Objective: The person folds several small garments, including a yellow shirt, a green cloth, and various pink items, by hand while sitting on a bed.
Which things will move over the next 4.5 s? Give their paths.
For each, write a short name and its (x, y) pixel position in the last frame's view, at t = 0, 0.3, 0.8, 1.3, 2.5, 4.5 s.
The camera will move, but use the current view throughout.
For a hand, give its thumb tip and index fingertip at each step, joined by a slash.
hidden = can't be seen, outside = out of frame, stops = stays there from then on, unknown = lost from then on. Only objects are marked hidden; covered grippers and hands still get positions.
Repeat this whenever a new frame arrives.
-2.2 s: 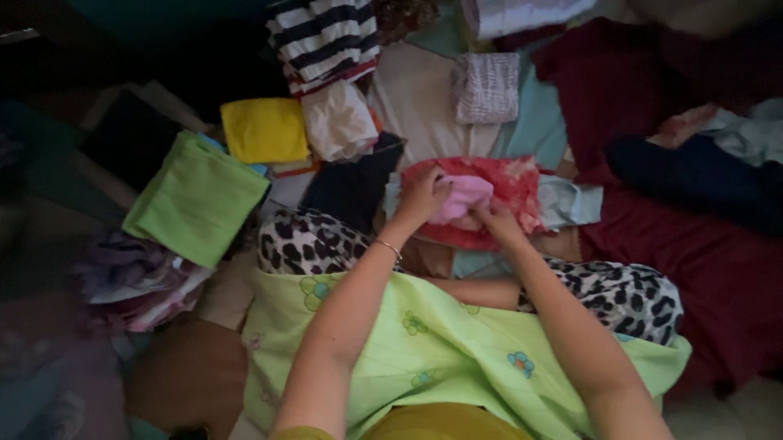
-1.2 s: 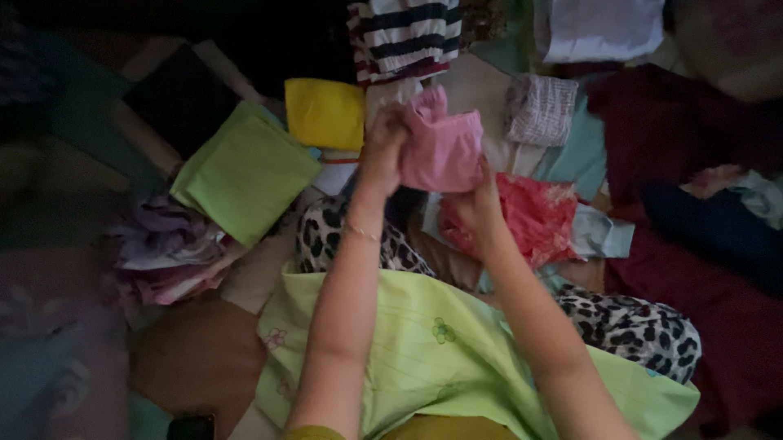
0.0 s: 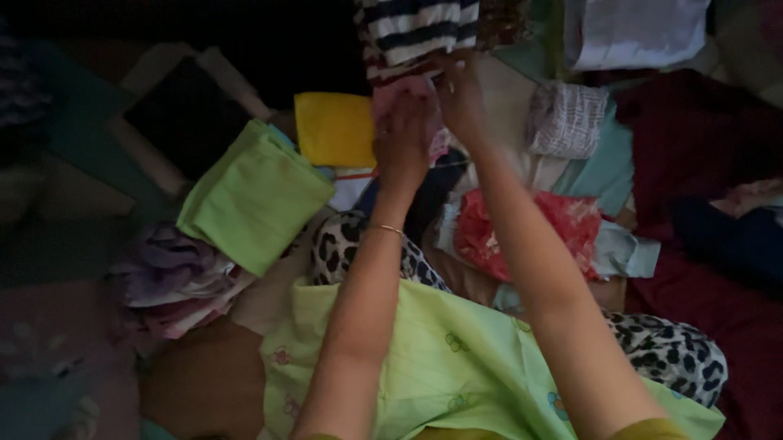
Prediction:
navy blue garment: (732, 238) (732, 238) (756, 266) (751, 264) (686, 203) (680, 35)
left hand: (422, 134)/(424, 101) (447, 151)/(432, 114) (475, 173)/(484, 159) (670, 307)/(710, 233) (574, 204)/(608, 201) outside
right hand: (447, 82)/(437, 62) (502, 149)/(494, 130) (694, 265)/(709, 257) outside outside outside

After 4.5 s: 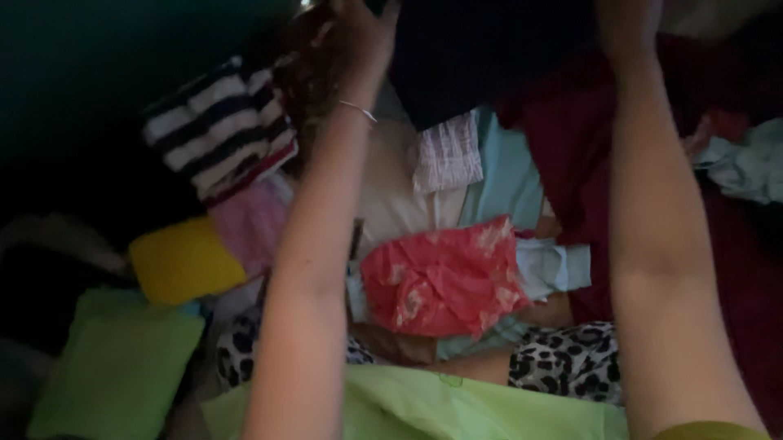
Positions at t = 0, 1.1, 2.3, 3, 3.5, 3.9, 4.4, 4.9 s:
navy blue garment: (489, 51) (426, 164) stops
maroon shorts: hidden (684, 118) (421, 271) (442, 329) (446, 364) (432, 307) (448, 300) (495, 412)
coral floral garment with long ties: (716, 131) (722, 128) (527, 272) (504, 324) stops
left hand: (395, 11)/outside (465, 235)/(465, 192) (350, 279)/(345, 257) (426, 351)/(428, 328) (404, 369)/(417, 356) (408, 343)/(404, 331) (380, 354)/(383, 343) outside
right hand: (610, 3)/(609, 2) (668, 157)/(675, 138) (653, 263)/(642, 248) (461, 325)/(453, 309) (474, 367)/(462, 346) (506, 385)/(517, 364) (505, 397)/(522, 359) (592, 419)/(603, 403)

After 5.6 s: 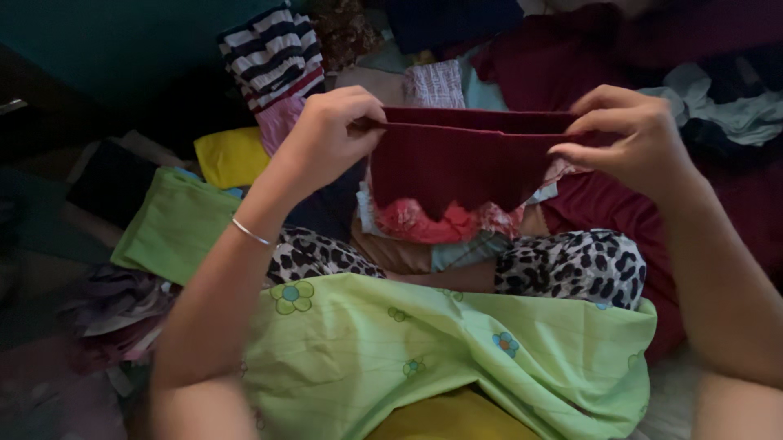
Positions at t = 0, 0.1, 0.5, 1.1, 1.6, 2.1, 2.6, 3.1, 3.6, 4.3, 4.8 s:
maroon shorts: (462, 159) (463, 157) (468, 154) (474, 154) (458, 123) (432, 183) (432, 174) (427, 180) (427, 200) (427, 203) (431, 53)
left hand: (379, 132)/(381, 120) (381, 136)/(388, 122) (401, 107)/(408, 96) (482, 167)/(481, 143) (430, 110)/(433, 71) (418, 242)/(426, 225) (423, 220)/(419, 191) (414, 224)/(422, 200) (404, 188)/(404, 180) (397, 198)/(397, 189) (394, 157)/(383, 159)
right hand: (562, 151)/(573, 138) (554, 156)/(562, 146) (536, 99)/(537, 92) (501, 166)/(500, 139) (496, 113)/(500, 83) (467, 243)/(458, 225) (451, 220)/(449, 188) (465, 213)/(447, 198) (458, 176)/(465, 164) (432, 189)/(436, 176) (433, 15)/outside

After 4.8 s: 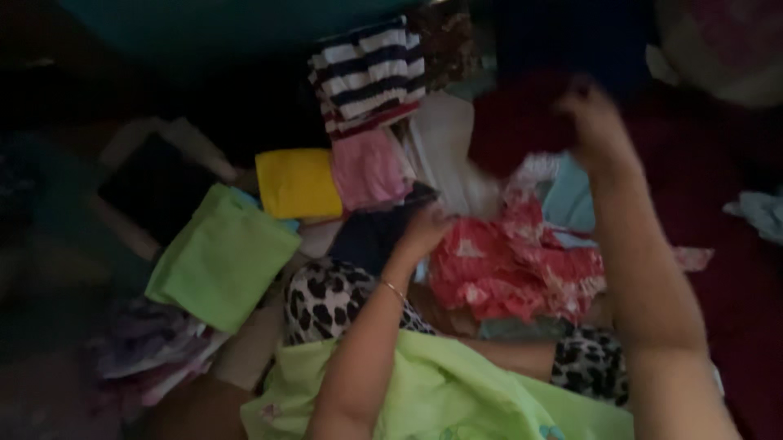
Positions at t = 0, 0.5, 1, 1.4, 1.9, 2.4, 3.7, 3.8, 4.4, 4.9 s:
maroon shorts: (524, 120) (460, 38) (459, 39) (462, 52) (431, 62) stops
pale blue printed T-shirt: (759, 214) (759, 214) (759, 214) (759, 214) (759, 214) outside (510, 252) (509, 259) (480, 255) (541, 277)
left hand: (456, 220)/(443, 218) (461, 221)/(447, 219) (462, 223)/(448, 219) (461, 225)/(448, 219) (467, 224)/(461, 217) (467, 230)/(468, 219) (442, 242)/(437, 229) (473, 254)/(469, 243) (524, 287)/(526, 280) (531, 394)/(533, 373)
right hand: (558, 102)/(559, 76) (485, 4)/outside (467, 28)/(474, 9) (483, 42)/(496, 27) (640, 172)/(655, 151) (758, 233)/(760, 218) (590, 256)/(579, 251) (580, 259)/(566, 255) (526, 303)/(522, 296) (521, 250)/(507, 242)

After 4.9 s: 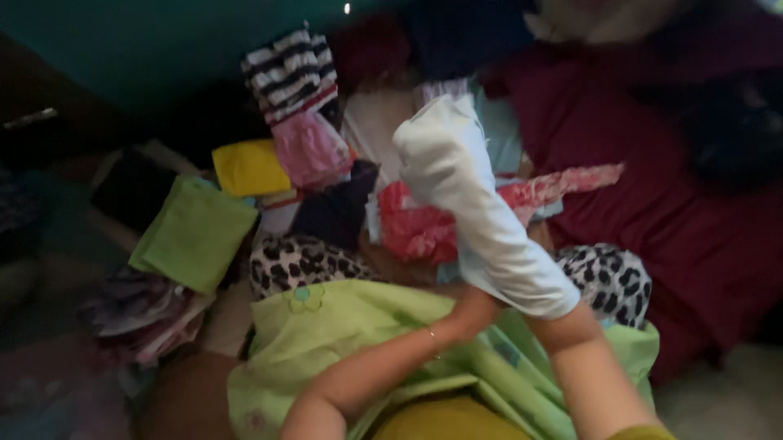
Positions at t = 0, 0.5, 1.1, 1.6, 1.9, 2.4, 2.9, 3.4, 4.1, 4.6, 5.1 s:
pale blue printed T-shirt: (477, 202) (477, 237) (480, 250) (473, 243) (456, 214) (441, 199) (441, 192) (465, 179) (490, 71) (477, 182) (473, 155)
left hand: (497, 313)/(498, 297) (441, 206)/(439, 193) (384, 267)/(374, 245) (311, 293)/(316, 285) (377, 173)/(361, 144) (399, 247)/(401, 247) (407, 240)/(405, 224) (377, 168)/(365, 155) (359, 131)/(374, 118) (352, 90)/(356, 65) (464, 231)/(461, 226)
right hand: (441, 170)/(430, 167) (500, 199)/(489, 195) (595, 190)/(588, 180) (671, 251)/(664, 240) (570, 178)/(568, 150) (475, 277)/(474, 253) (520, 204)/(523, 199) (552, 167)/(549, 160) (581, 129)/(563, 118) (620, 68)/(606, 52) (599, 87)/(589, 84)

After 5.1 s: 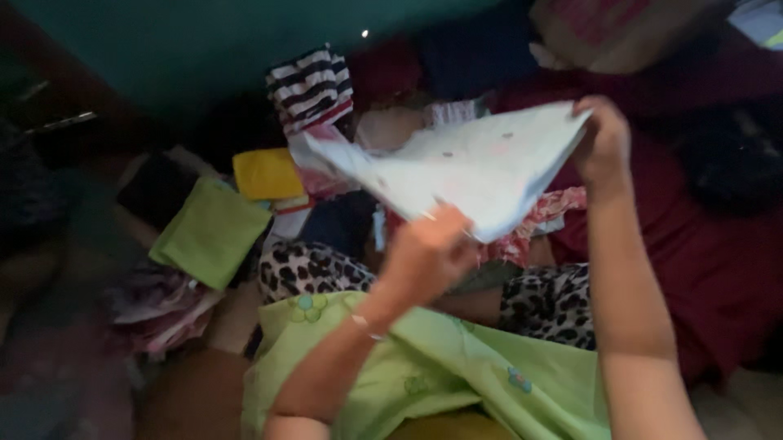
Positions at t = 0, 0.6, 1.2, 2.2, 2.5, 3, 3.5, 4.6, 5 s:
pale blue printed T-shirt: (471, 169) (451, 208) (453, 222) (487, 190) (460, 140) (458, 238) (453, 231) stops
left hand: (462, 244)/(459, 238) (462, 259)/(463, 248) (416, 247)/(415, 242) (377, 138)/(370, 135) (362, 84)/(362, 73) (380, 290)/(385, 282) (388, 234)/(388, 228) (381, 220)/(380, 210) (376, 223)/(379, 212)
right hand: (591, 112)/(581, 109) (517, 263)/(511, 256) (475, 295)/(479, 287) (630, 156)/(621, 155) (639, 138)/(630, 131) (555, 284)/(543, 276) (540, 247)/(534, 241) (537, 250)/(530, 238) (536, 248)/(527, 236)

